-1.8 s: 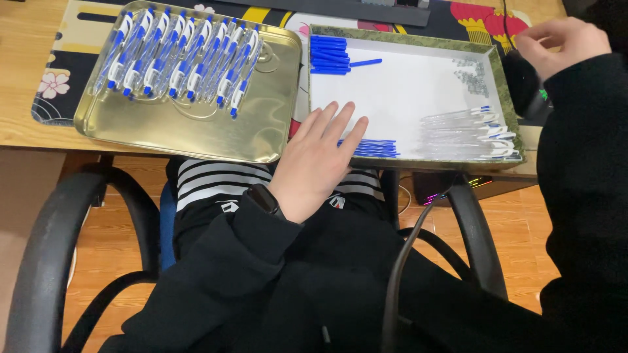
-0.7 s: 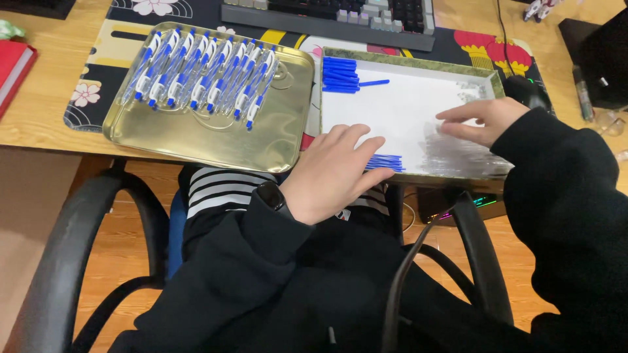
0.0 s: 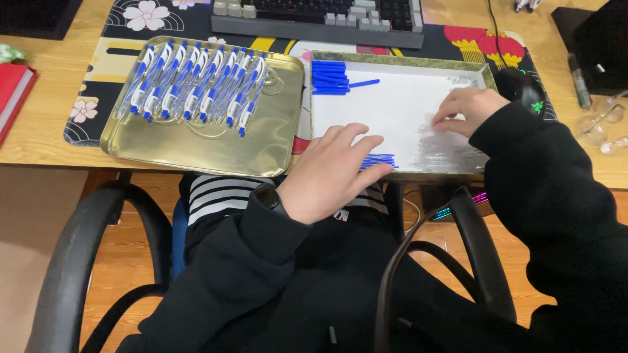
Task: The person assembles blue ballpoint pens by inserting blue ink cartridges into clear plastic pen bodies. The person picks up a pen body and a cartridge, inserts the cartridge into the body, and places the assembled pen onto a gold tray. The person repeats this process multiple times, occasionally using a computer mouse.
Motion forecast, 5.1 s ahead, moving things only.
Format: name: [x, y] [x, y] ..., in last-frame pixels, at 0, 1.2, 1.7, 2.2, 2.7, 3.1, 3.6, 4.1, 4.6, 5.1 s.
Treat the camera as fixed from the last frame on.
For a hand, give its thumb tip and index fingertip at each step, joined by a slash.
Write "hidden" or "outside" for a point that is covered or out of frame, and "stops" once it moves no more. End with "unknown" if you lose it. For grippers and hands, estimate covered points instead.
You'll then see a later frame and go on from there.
clear pen body with white clip: [453, 126] [369, 86] [365, 79] [353, 77] [338, 76] [293, 120] [322, 143] [320, 149] [306, 130] [301, 127]
left hand: [387, 169]/[379, 141] [353, 123]/[344, 121] [344, 116]/[338, 112] [332, 112]/[327, 107] [317, 109]/[314, 98] [303, 118]/[287, 117] [338, 144]/[346, 122] [333, 150]/[346, 132] [321, 133]/[326, 114] [314, 130]/[317, 109]
right hand: [435, 125]/[435, 123] [449, 93]/[457, 98] [439, 88]/[445, 95] [454, 89]/[453, 92] [459, 80]/[466, 77] [455, 71]/[458, 75] [355, 145]/[352, 140] [358, 137]/[357, 127] [343, 132]/[347, 116] [348, 155]/[349, 152]

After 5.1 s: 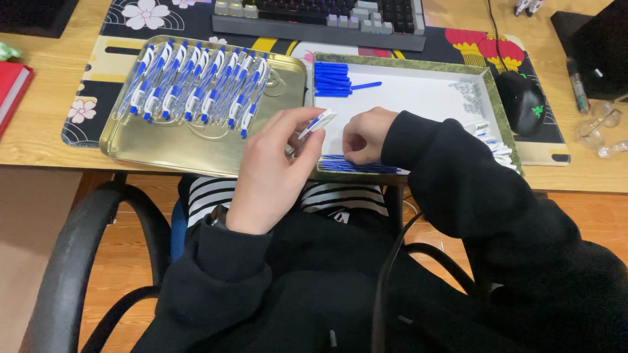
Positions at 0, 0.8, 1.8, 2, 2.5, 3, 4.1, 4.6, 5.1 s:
clear pen body with white clip: [306, 132] [294, 144] [299, 142] [317, 155] [304, 135] [306, 135] [319, 131] [322, 141] [324, 145]
thin blue ink cartridge: [361, 161] [365, 122] [362, 119] [338, 147] hidden hidden hidden hidden hidden
blue plastic plunger tube: [366, 85] [366, 85] [366, 85] [366, 85] [366, 85] [364, 86] [401, 107] hidden hidden
left hand: [319, 135]/[322, 114] [319, 130]/[320, 130] [321, 139]/[319, 136] [345, 148]/[342, 140] [325, 126]/[327, 118] [330, 127]/[329, 121] [350, 115]/[354, 111] [355, 124]/[358, 117] [356, 129]/[357, 123]
right hand: [350, 158]/[351, 155] [357, 118]/[341, 117] [375, 123]/[371, 115] [359, 142]/[356, 140] [370, 112]/[368, 102] [366, 98]/[364, 94] [367, 115]/[365, 109] [364, 121]/[361, 113] [388, 102]/[387, 94]

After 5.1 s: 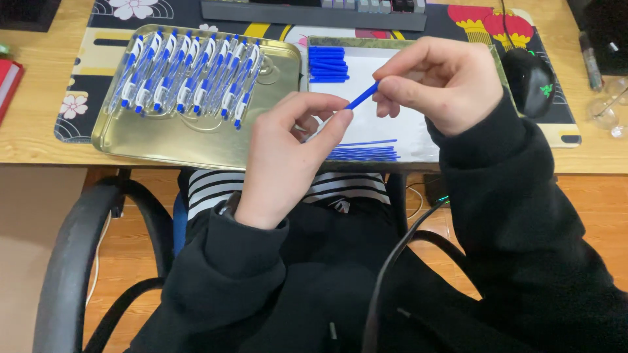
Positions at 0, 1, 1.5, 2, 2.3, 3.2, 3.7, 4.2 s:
clear pen body with white clip: [314, 133] [249, 81] [265, 75] [275, 71] [285, 71] [273, 61] [270, 57] [262, 79]
clear pen body with white clip: hidden hidden hidden hidden hidden hidden [457, 119] [435, 78]
left hand: [347, 116]/[348, 110] [273, 75]/[273, 72] [279, 96]/[279, 103] [279, 85]/[276, 86] [271, 80]/[274, 90] [267, 73]/[261, 71] [265, 65]/[256, 79] [355, 96]/[356, 70]
right hand: [381, 86]/[380, 78] [413, 81]/[394, 62] [509, 35]/[489, 23] [499, 55]/[487, 52] [497, 56]/[485, 52] [440, 121]/[436, 111] [446, 124]/[438, 117] [443, 68]/[447, 62]

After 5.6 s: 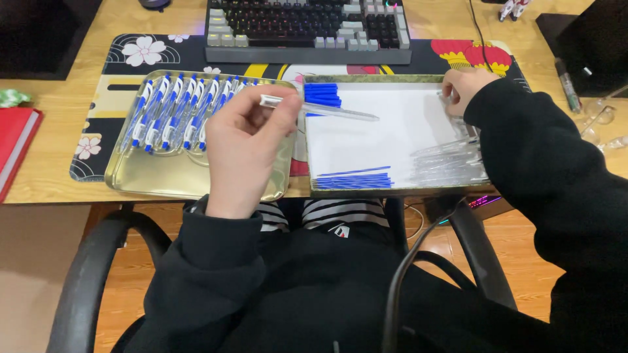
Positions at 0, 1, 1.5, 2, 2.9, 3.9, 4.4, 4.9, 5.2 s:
clear pen body with white clip: [320, 109] [289, 153] [283, 164] [280, 169] [278, 143] [332, 171] [318, 167] [315, 166] [313, 161]
left hand: [296, 99]/[296, 99] [279, 108]/[291, 103] [284, 113]/[299, 107] [287, 113]/[306, 109] [296, 125]/[310, 113] [360, 165]/[356, 162] [346, 150]/[352, 150] [343, 151]/[347, 148] [341, 149]/[352, 143]
right hand: [450, 107]/[450, 98] [455, 102]/[452, 101] [456, 93]/[455, 93] [453, 94]/[454, 91] [452, 94]/[450, 92] [351, 151]/[352, 142] [362, 124]/[356, 123] [365, 167]/[366, 167] [372, 164]/[371, 164]

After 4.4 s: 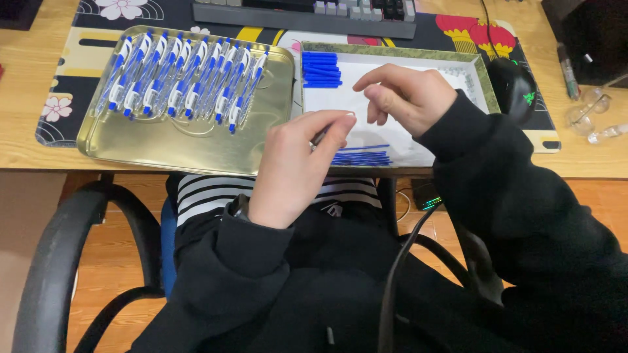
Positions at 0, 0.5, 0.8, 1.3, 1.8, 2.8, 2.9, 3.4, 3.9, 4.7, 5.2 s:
clear pen body with white clip: [318, 140] [315, 140] [314, 134] [320, 139] [311, 133] [298, 129] [301, 129] [291, 131] [297, 133] [302, 135] [295, 135]
thin blue ink cartridge: [355, 147] [355, 147] [353, 143] [407, 72] [425, 83] [393, 96] [394, 98] hidden hidden hidden hidden
left hand: [351, 122]/[355, 124] [347, 123]/[350, 121] [346, 121]/[357, 115] [348, 126]/[348, 131] [337, 120]/[341, 123] [324, 119]/[328, 120] [328, 121]/[333, 116] [324, 121]/[325, 119] [330, 124]/[329, 124] [332, 126]/[333, 127] [327, 125]/[326, 125]
right hand: [365, 97]/[358, 97] [362, 146]/[364, 146] [369, 143]/[368, 144] [397, 95]/[390, 60] [400, 80]/[393, 82] [392, 92]/[388, 92] [391, 94]/[388, 95] [375, 68]/[371, 55] [362, 103]/[365, 79] [343, 105]/[339, 80] [373, 72]/[375, 60]

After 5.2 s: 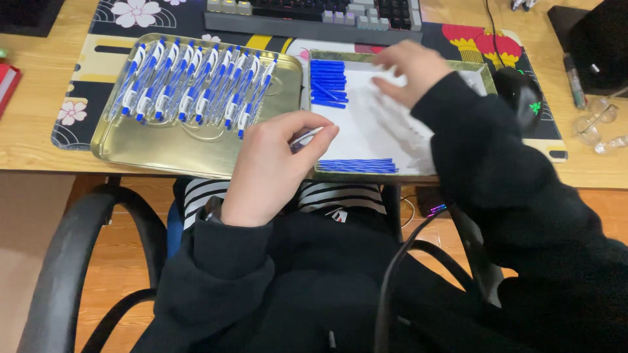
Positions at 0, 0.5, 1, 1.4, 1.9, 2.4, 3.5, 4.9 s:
black computer mouse: [519, 100] [510, 81] [510, 71] [505, 74] [505, 74] [506, 74] [517, 85] [517, 85]
clear pen body with white clip: [302, 139] [312, 140] [315, 141] [316, 141] [316, 141] [316, 141] [301, 133] [304, 133]
left hand: [333, 130]/[333, 130] [344, 130]/[343, 132] [345, 133]/[344, 135] [346, 132]/[345, 134] [346, 133]/[345, 134] [348, 132]/[346, 136] [331, 121]/[336, 124] [331, 121]/[335, 122]
right hand: [379, 79]/[381, 66] [495, 88]/[512, 61] [502, 77]/[509, 59] [497, 78]/[504, 60] [498, 77]/[504, 61] [497, 77]/[504, 61] [374, 88]/[376, 69] [340, 84]/[343, 80]

